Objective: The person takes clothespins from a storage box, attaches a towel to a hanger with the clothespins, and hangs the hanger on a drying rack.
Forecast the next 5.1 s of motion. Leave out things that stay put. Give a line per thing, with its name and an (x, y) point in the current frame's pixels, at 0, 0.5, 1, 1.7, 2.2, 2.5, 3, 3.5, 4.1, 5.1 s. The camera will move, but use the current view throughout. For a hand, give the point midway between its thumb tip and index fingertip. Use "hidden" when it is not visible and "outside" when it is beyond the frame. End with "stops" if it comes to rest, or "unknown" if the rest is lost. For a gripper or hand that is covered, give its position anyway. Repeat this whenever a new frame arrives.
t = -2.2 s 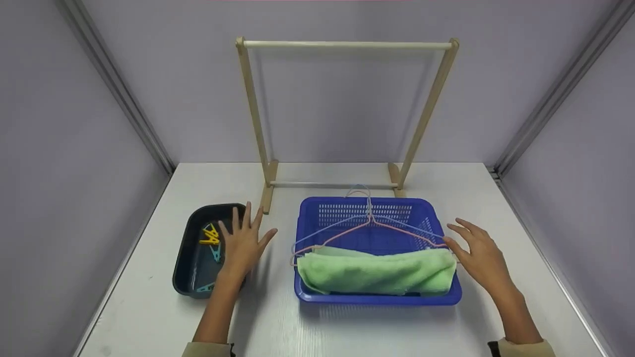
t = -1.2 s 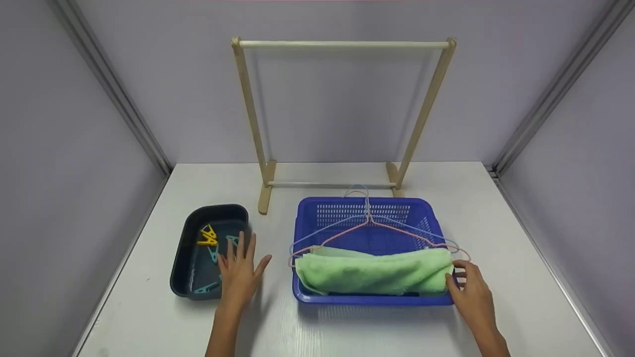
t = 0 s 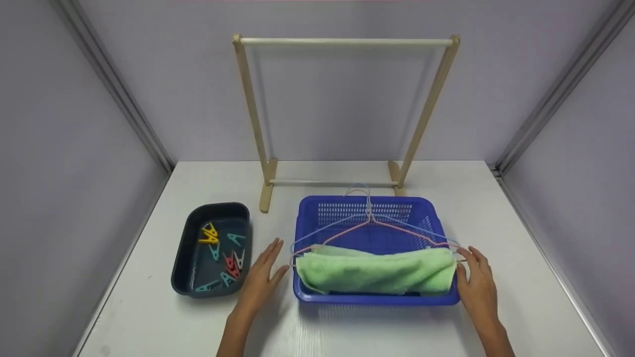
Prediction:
pink wire hanger: (372, 222) (372, 222) (371, 220) (371, 214) (370, 209) stops
left hand: (284, 254) (295, 258) (297, 256) (295, 249) (296, 242) (296, 238) (298, 238) (292, 242) (277, 246) (226, 246)
right hand: (459, 258) (457, 262) (457, 257) (452, 246) (451, 242) (450, 238) (451, 238) (450, 260) (438, 265) unknown

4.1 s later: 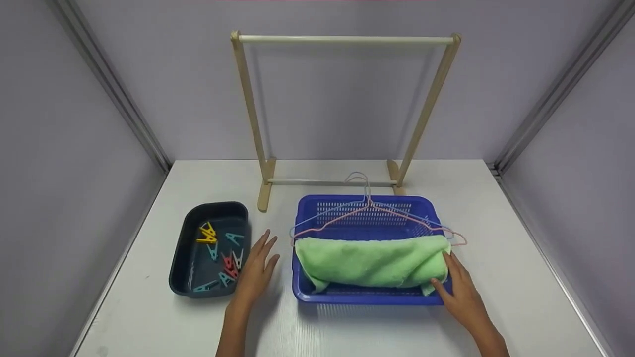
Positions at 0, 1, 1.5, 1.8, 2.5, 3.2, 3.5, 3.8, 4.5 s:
left hand: (276, 247) (225, 246) (213, 250) (211, 251) (213, 246) (222, 252) (223, 257) (222, 256) (214, 246)

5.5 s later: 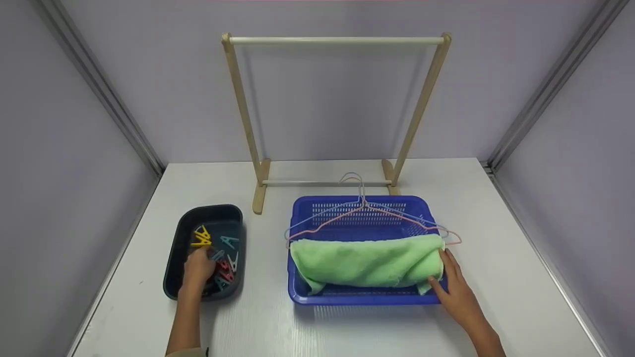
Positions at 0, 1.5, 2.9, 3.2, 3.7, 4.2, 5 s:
pink wire hanger: (364, 206) (364, 206) (364, 206) (364, 206) (365, 207) (365, 206) (379, 213)
left hand: (209, 257) (215, 248) (216, 244) (216, 243) (217, 243) stops
right hand: (433, 263) (434, 263) (459, 240) (456, 239) (452, 234) (450, 235) (448, 242)

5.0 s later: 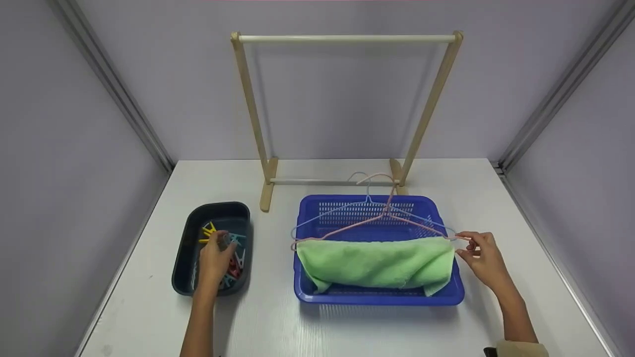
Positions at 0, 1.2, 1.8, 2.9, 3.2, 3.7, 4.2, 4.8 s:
teal clothespin: (224, 241) (231, 240) (239, 240) (275, 244) (287, 247) (304, 248) (317, 249) (319, 248)
left hand: (228, 238) (235, 237) (241, 236) (272, 234) (284, 237) (299, 237) (312, 242) (314, 241)

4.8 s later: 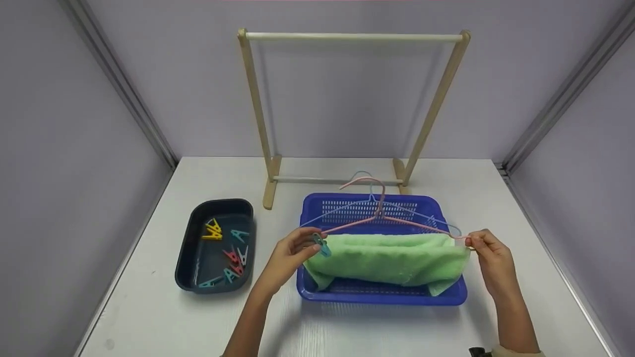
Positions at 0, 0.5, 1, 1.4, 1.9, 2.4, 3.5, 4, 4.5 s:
pink wire hanger: (379, 216) (382, 215) (383, 212) (387, 207) (398, 202) (405, 183) (368, 175) (360, 171) (352, 175)
green towel: (385, 263) (386, 263) (388, 260) (390, 260) (394, 260) (385, 241) (357, 241) (355, 236) (344, 237)
teal clothespin: (322, 246) (324, 246) (326, 244) (327, 243) (329, 243) (333, 241) (369, 224) (387, 217) (400, 217)
left hand: (318, 239) (320, 240) (321, 239) (323, 238) (324, 238) (330, 236) (366, 221) (383, 215) (397, 213)
right hand: (469, 239) (472, 236) (476, 234) (482, 233) (493, 230) (494, 221) (461, 214) (456, 213) (451, 212)

